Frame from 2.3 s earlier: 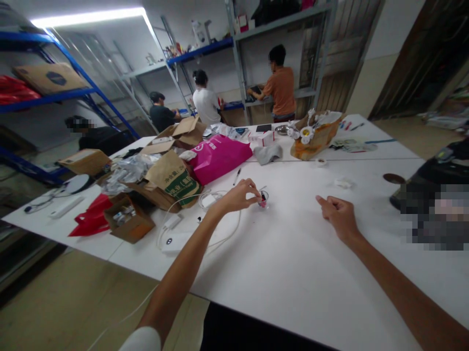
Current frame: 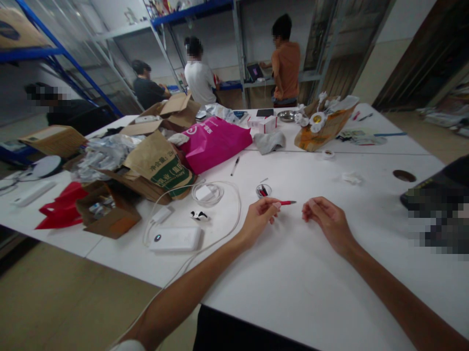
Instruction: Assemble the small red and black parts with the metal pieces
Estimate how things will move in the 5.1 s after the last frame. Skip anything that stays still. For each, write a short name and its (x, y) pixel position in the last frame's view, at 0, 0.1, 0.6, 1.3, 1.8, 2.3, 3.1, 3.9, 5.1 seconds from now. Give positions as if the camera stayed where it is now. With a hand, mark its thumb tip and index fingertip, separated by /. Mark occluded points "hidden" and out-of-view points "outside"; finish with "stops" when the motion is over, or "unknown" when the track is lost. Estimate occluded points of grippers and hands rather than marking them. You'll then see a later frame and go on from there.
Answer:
small red tube: (286, 203) (286, 203) (288, 206) (298, 215) (290, 219) (281, 215) (281, 212) (290, 215) (284, 217)
small metal tip: (294, 202) (294, 202) (297, 206) (297, 213) (297, 219) (290, 215) (290, 213) (297, 215) (296, 211)
left hand: (283, 204)/(282, 206) (282, 204)/(281, 206) (285, 205)/(283, 209) (268, 195)/(267, 223) (291, 213)/(274, 232) (294, 219)/(288, 219) (283, 216)/(287, 211) (291, 218)/(291, 213) (286, 209)/(291, 222)
right hand: (309, 203)/(306, 208) (310, 202)/(309, 208) (309, 201)/(312, 215) (305, 208)/(318, 232) (299, 214)/(312, 236) (331, 192)/(330, 222) (313, 198)/(316, 218) (296, 216)/(297, 221) (301, 214)/(298, 210)

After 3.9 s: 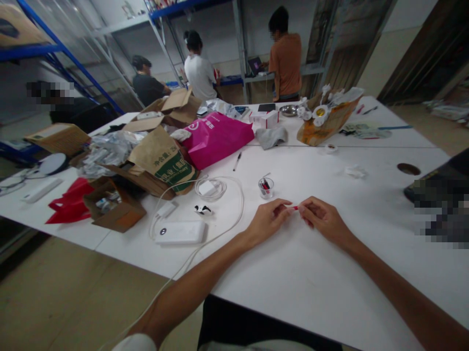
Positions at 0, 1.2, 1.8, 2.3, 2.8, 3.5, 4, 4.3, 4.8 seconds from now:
small red tube: (292, 208) (287, 209) (278, 212) (272, 213) (269, 213) stops
small metal tip: (300, 208) (298, 204) (306, 204) hidden hidden (312, 208) stops
left hand: (293, 210)/(293, 207) (289, 201)/(293, 214) (282, 215)/(277, 218) (274, 216)/(270, 217) (271, 214)/(268, 215) (244, 171)/(235, 185) (257, 178)/(253, 181) (263, 186)/(264, 185) (263, 184)/(265, 186)
right hand: (298, 209)/(299, 214) (303, 206)/(301, 203) (309, 205)/(308, 206) (311, 210)/(312, 208) (311, 210)/(313, 209) (344, 180)/(346, 199) (341, 181)/(342, 199) (340, 182)/(341, 200) (345, 182)/(341, 200)

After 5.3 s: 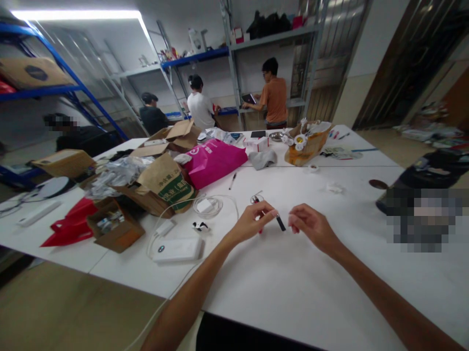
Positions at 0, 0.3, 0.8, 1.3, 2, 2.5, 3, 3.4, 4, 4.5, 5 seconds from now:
small black tube: (281, 223) (277, 231) (281, 218) (279, 215) (279, 215) (281, 217) (277, 214) (270, 208) (272, 229) (266, 227) (260, 225)
small metal tip: hidden hidden (288, 214) (287, 214) (287, 215) (286, 217) (288, 213) (296, 207) (305, 218) stops
left hand: (278, 211)/(275, 217) (282, 219)/(278, 223) (286, 224)/(281, 220) (279, 218)/(278, 214) (273, 213)/(275, 222) (280, 219)/(279, 222) (277, 213)/(277, 219) (271, 210)/(272, 204) (275, 233)/(274, 228) (268, 230)/(271, 223) (263, 224)/(265, 217)
right hand: (292, 216)/(293, 218) (279, 229)/(279, 226) (286, 220)/(289, 217) (289, 214)/(289, 221) (287, 220)/(288, 218) (286, 220)/(287, 217) (290, 217)/(290, 212) (300, 210)/(299, 208) (307, 224)/(307, 223) stops

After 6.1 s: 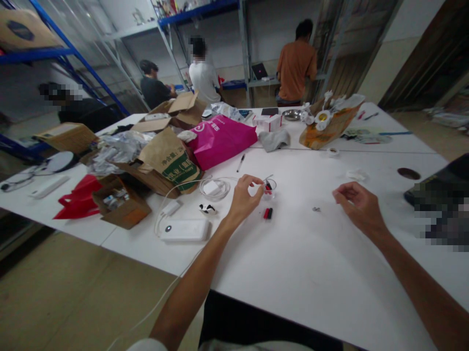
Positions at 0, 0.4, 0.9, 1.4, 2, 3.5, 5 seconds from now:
small red tube: (267, 189) (267, 190) (274, 193) (297, 219) (298, 205) (295, 209) (282, 211)
small metal tip: hidden hidden (268, 187) (303, 208) hidden (303, 207) (323, 207)
left hand: (263, 186)/(263, 185) (265, 186)/(265, 186) (270, 182)/(268, 187) (303, 212)/(297, 208) (295, 207)/(295, 208) (299, 212)/(299, 217) (289, 219)/(288, 209)
right hand: (333, 192)/(338, 194) (331, 193)/(337, 194) (325, 195)/(330, 197) (298, 217)/(297, 217) (306, 205)/(304, 215) (304, 212)/(303, 209) (325, 210)/(325, 210)

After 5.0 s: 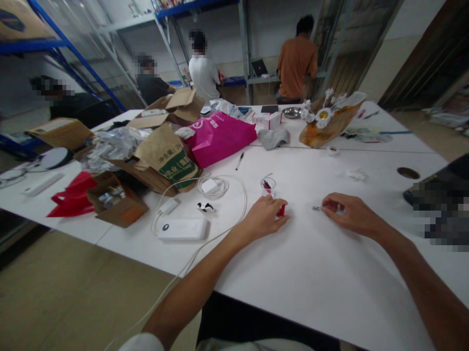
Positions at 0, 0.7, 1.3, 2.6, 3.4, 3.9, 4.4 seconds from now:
small red tube: (281, 210) (280, 217) (274, 213) (272, 212) (276, 214) stops
left hand: (289, 219)/(287, 208) (287, 236)/(285, 217) (278, 228)/(275, 212) (274, 225)/(273, 211) (271, 194)/(272, 193) (257, 179)/(252, 179) (266, 183)/(266, 182)
right hand: (325, 209)/(325, 209) (323, 210)/(323, 210) (323, 210)/(323, 210) (323, 210)/(323, 210) (339, 190)/(344, 188) (345, 189)/(348, 188) (340, 188)/(343, 187)

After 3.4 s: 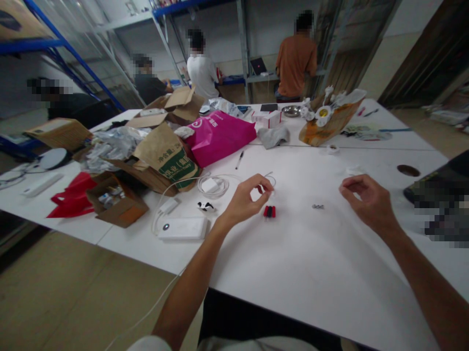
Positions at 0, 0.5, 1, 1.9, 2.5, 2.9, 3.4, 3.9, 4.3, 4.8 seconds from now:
small red tube: (267, 184) (267, 184) (267, 184) (268, 181) (300, 216) (300, 214) (296, 217) (296, 206) stops
left hand: (271, 193)/(272, 192) (257, 178)/(252, 178) (266, 182)/(266, 181) (264, 173)/(264, 174) (297, 211)/(291, 211) (297, 209)/(290, 207) (302, 213)/(298, 210) (295, 211)/(300, 205) (293, 205)/(294, 203) (286, 198)/(285, 215)
right hand: (339, 188)/(344, 186) (345, 187)/(348, 186) (340, 186)/(343, 185) (337, 189)/(339, 188) (309, 210)/(307, 204) (296, 219)/(293, 219) (292, 220)/(291, 226) (301, 205)/(294, 213) (304, 203)/(302, 211) (303, 208)/(301, 212)

